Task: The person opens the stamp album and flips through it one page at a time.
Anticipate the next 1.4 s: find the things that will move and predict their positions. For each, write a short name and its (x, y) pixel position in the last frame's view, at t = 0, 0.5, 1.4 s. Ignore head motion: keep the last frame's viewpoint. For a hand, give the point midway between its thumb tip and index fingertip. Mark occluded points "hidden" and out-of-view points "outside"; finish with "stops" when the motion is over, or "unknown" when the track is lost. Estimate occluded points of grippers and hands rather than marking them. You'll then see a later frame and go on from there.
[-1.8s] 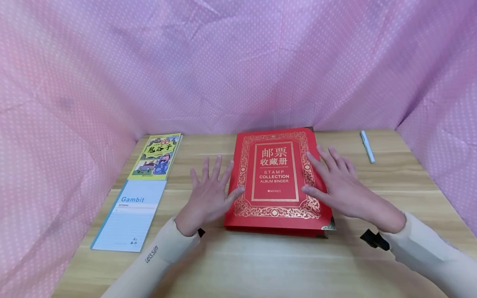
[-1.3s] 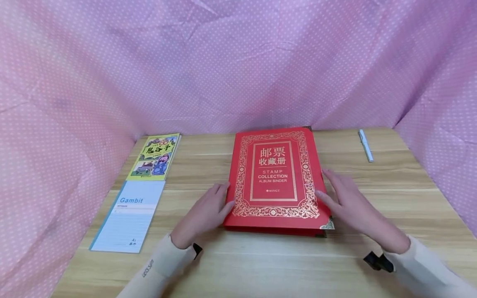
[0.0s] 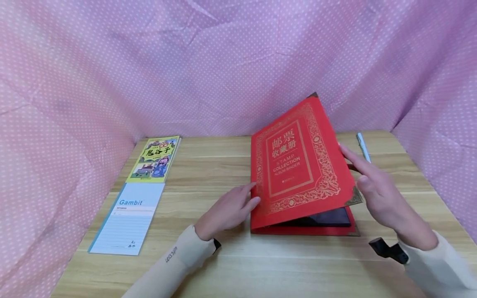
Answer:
red stamp album binder: (294, 170) (279, 172) (249, 185)
left hand: (256, 193) (256, 169) (217, 151)
right hand: (348, 162) (316, 158) (242, 187)

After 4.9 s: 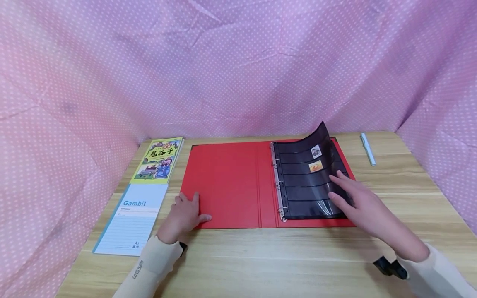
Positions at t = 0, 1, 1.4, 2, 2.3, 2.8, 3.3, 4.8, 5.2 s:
black album page with white and orange stamps: (310, 177) (298, 164) (288, 161) (254, 162) (251, 173) (255, 175) (254, 175) (251, 176) (248, 176)
left hand: (200, 209) (200, 209) (199, 206) (200, 175) (216, 178) (234, 196) unknown
right hand: (330, 187) (323, 165) (310, 164) (273, 197) (264, 215) (266, 222) (278, 203) (275, 191) (270, 190)

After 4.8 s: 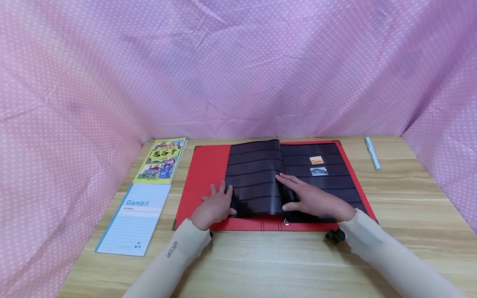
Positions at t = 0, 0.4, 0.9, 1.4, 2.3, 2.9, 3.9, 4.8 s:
black album page with white and orange stamps: (254, 178) (251, 178) (245, 184) stops
black album page with orange and gray stamps: (319, 180) (319, 180) (319, 180) (319, 180) (319, 180) (319, 180) (318, 181) (308, 173)
right hand: (279, 193) (273, 192) (278, 186) (329, 194) (344, 197) (346, 195) (349, 190) (331, 181)

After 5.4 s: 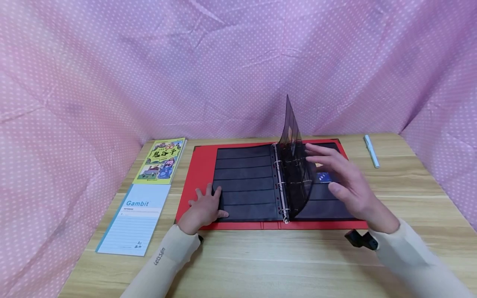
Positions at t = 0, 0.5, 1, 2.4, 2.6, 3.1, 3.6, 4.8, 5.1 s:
black album page with orange and gray stamps: (294, 166) (280, 163) (254, 166) (256, 177) (255, 177) (252, 178) (245, 183) stops
left hand: (221, 204) (221, 204) (208, 180) (228, 196) (228, 197) (222, 199) (218, 202) stops
right hand: (316, 170) (295, 173) (277, 194) (282, 187) (281, 187) (270, 189) (267, 189) (340, 197) (344, 195)

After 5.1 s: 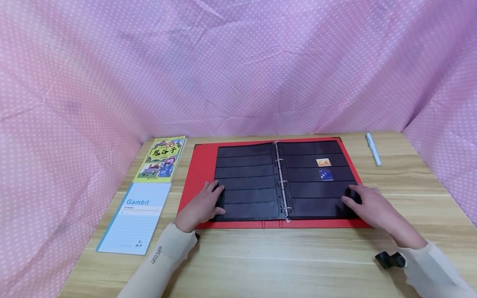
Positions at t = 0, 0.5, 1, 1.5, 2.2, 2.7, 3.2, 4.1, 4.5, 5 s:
black album page with orange and dark blue stamps: (319, 178) (318, 178) (317, 176) (310, 173) (305, 168) (299, 167) (292, 164) (257, 176) stops
right hand: (346, 194) (349, 190) (347, 184) (333, 183) (324, 171) (313, 160) (306, 156) (279, 206) (281, 205) (288, 195)

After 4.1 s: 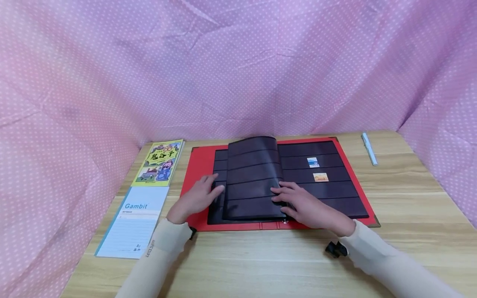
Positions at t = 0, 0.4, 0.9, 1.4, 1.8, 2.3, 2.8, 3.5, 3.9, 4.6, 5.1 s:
black album page with orange and dark blue stamps: (253, 178) (255, 178) (254, 178) (252, 179) (251, 178) (243, 182) stops
black album page with light blue and orange stamps: (317, 179) (317, 179) (317, 179) (317, 179) (317, 179) (317, 179) (317, 179) (317, 179) (318, 177) (314, 176) (297, 172)
left hand: (219, 183) (231, 197) (229, 197) (226, 197) (222, 195) (217, 202) stops
right hand: (276, 207) (277, 206) (284, 196) (280, 195) (273, 194) (270, 193) (316, 190) (343, 193) (345, 187) (329, 184) (307, 181)

